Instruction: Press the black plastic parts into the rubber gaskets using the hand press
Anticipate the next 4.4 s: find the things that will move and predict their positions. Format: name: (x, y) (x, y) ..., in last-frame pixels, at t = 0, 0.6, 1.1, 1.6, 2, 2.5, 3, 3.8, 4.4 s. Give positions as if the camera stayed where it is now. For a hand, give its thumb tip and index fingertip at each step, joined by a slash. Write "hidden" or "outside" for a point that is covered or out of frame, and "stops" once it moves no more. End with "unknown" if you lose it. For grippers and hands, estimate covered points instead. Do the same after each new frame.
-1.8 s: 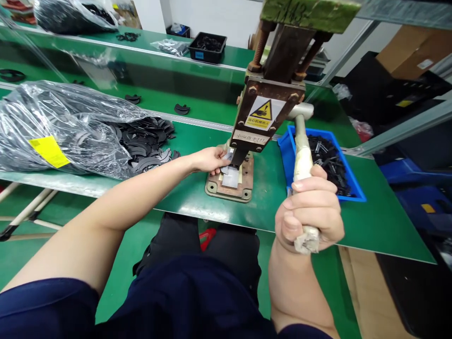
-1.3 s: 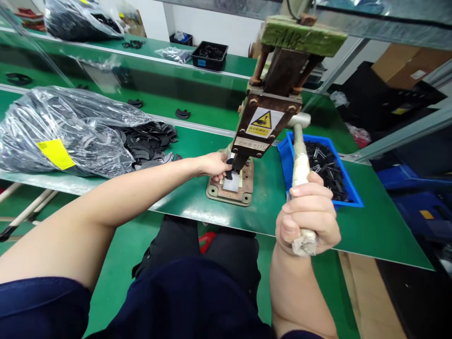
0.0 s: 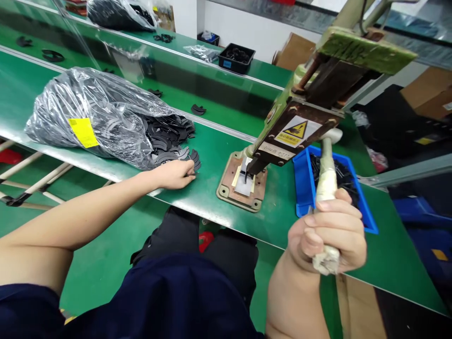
tape-wrapped press lever: (327, 184) (327, 184) (327, 184) (327, 185) (327, 184) (327, 183) (328, 183) outside outside
curved dark rubber gasket: (245, 175) (245, 175) (245, 175) (245, 175) (245, 175) (245, 175) (245, 175) (245, 175) (230, 204)
curved dark rubber gasket: (195, 166) (232, 166) (240, 164) (242, 163) (242, 164) (240, 164) (241, 164) (237, 170) (208, 201)
left hand: (194, 179)/(188, 174) (238, 171)/(231, 164) (241, 168)/(235, 168) (242, 170)/(235, 167) (243, 171)/(236, 168) (243, 173)/(237, 169) (241, 171)/(237, 168) (244, 170)/(240, 172) (235, 196)/(222, 195)
right hand: (308, 230)/(307, 234) (308, 230)/(307, 234) (311, 230)/(308, 236) (312, 232)/(313, 240) (316, 232)/(312, 240) (315, 229)/(309, 233) (319, 232)/(308, 231) unknown

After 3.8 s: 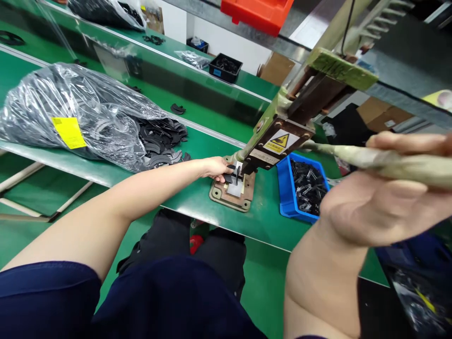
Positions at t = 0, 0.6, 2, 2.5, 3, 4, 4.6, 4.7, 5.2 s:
tape-wrapped press lever: (385, 162) (410, 155) stops
curved dark rubber gasket: (237, 177) (226, 204) (229, 220) (227, 147) (234, 128) stops
curved dark rubber gasket: (230, 173) (204, 203) (230, 210) (229, 143) (234, 126) stops
small black plastic clip: hidden hidden hidden hidden hidden hidden (308, 186) (295, 196) (227, 204)
left hand: (235, 173)/(231, 174) (230, 196)/(217, 196) (230, 205)/(221, 206) (221, 141)/(217, 141) (225, 138)/(221, 145) (214, 186)/(206, 192) (214, 184)/(207, 190) (213, 183)/(207, 189) (222, 204)/(217, 196)
right hand: (420, 182)/outside (225, 202)/(228, 197) (229, 214)/(229, 207) (261, 215)/(260, 210) (264, 215)/(259, 211) (300, 189)/(301, 186) (309, 191)/(308, 188) (293, 200)/(293, 195) (233, 215)/(232, 208)

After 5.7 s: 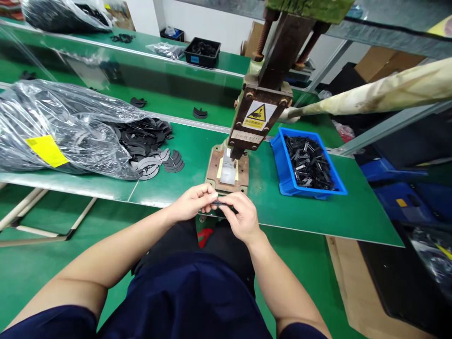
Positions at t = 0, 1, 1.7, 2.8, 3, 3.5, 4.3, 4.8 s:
tape-wrapped press lever: (381, 94) (381, 94) (303, 156) (292, 156) (290, 156) (290, 155) (294, 158) (295, 158)
small black plastic clip: (218, 202) (224, 162) (230, 163) hidden hidden hidden hidden hidden
curved dark rubber gasket: (174, 162) (174, 162) (174, 162) (180, 158) (179, 158) (185, 160) (223, 159) (226, 162)
left hand: (219, 194)/(213, 200) (222, 161)/(217, 160) (228, 164)/(228, 165) (180, 169)/(179, 159) (180, 169)/(177, 161) (191, 169)/(180, 169) (234, 160)/(221, 159) (232, 163)/(227, 162)
right hand: (223, 207)/(218, 200) (449, 136)/outside (294, 200)/(297, 205) (282, 204)/(280, 204) (285, 201)/(278, 202) (284, 202)/(280, 205) (286, 204)/(282, 207) (286, 203)/(284, 208)

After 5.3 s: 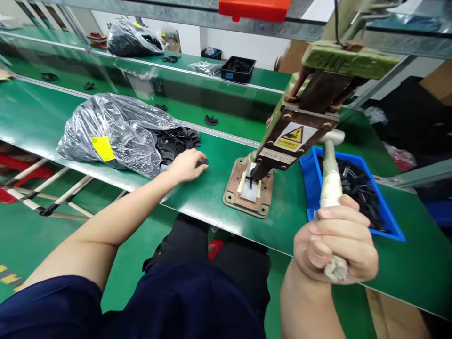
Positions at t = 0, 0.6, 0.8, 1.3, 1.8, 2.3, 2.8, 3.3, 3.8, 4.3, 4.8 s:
tape-wrapped press lever: (331, 188) (332, 190) (331, 190) (329, 190) (330, 189) (330, 190) (330, 189) (339, 187) outside stops
curved dark rubber gasket: (251, 180) (251, 180) (251, 180) (251, 180) (251, 180) (251, 180) (251, 180) (249, 182) (234, 191) (248, 222) (242, 214)
curved dark rubber gasket: (203, 162) (209, 162) (218, 167) (239, 169) (244, 171) (245, 172) (244, 172) (242, 176) (226, 184) (233, 215) (233, 211)
left hand: (208, 167)/(207, 162) (207, 170)/(203, 169) (221, 175)/(210, 170) (245, 171)/(237, 172) (247, 174)/(239, 176) (248, 176)/(240, 176) (251, 178)/(239, 177) (251, 178)/(241, 178) (237, 185)/(223, 187) (251, 219)/(236, 214) (240, 201)/(230, 193)
right hand: (317, 242)/(316, 245) (315, 240)/(317, 245) (314, 239)/(316, 244) (315, 240)/(316, 245) (317, 242)/(318, 247) (316, 241)/(319, 247) (319, 243)/(322, 250) (347, 241)/(342, 233) (261, 198)/(271, 185) (243, 217)/(246, 215) (245, 218)/(246, 214)

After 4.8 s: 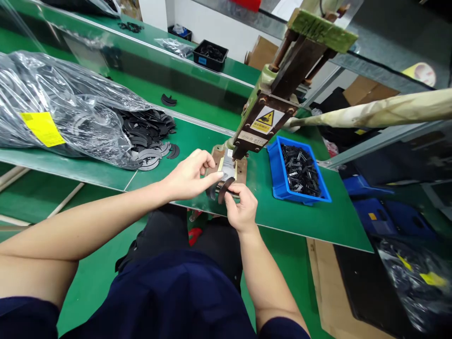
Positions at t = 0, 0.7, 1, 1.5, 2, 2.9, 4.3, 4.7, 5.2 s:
tape-wrapped press lever: (378, 111) (378, 111) (378, 111) (378, 111) (378, 111) (378, 111) hidden (305, 162) (294, 162)
curved dark rubber gasket: (225, 189) (207, 147) (215, 113) (198, 108) stops
curved dark rubber gasket: (218, 187) (204, 140) (216, 108) (199, 106) stops
small black plastic clip: hidden hidden hidden hidden (294, 179) (237, 192) (231, 164) (230, 164) hidden
left hand: (224, 178)/(213, 172) (209, 146)/(199, 149) (215, 119)/(210, 120) (205, 136)/(204, 133) (205, 156)/(203, 153) (230, 197)/(234, 184) (229, 163)/(228, 164) (230, 164)/(229, 165) (181, 151)/(175, 143)
right hand: (227, 195)/(228, 191) (244, 198)/(246, 189) (257, 212)/(257, 205) (314, 189)/(307, 185) (294, 184)/(293, 179) (243, 200)/(246, 193) unknown

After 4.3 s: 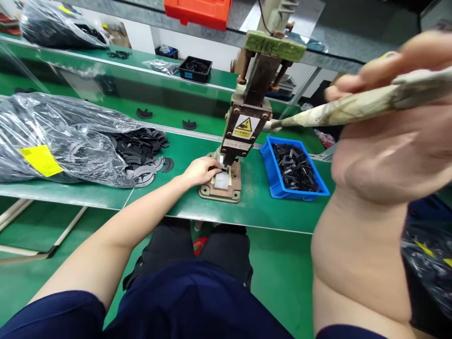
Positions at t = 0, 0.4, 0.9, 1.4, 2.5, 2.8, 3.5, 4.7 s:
curved dark rubber gasket: (168, 165) (168, 165) (167, 160) (179, 163) (219, 163) (219, 167) stops
curved dark rubber gasket: hidden hidden hidden hidden hidden hidden (147, 173) (209, 158)
left hand: (221, 170)/(221, 171) (222, 170)/(222, 171) (174, 163)/(167, 156) (181, 170)/(176, 165) (226, 167)/(215, 165) (226, 170)/(220, 167) (146, 175)/(145, 169) (214, 162)/(205, 160)

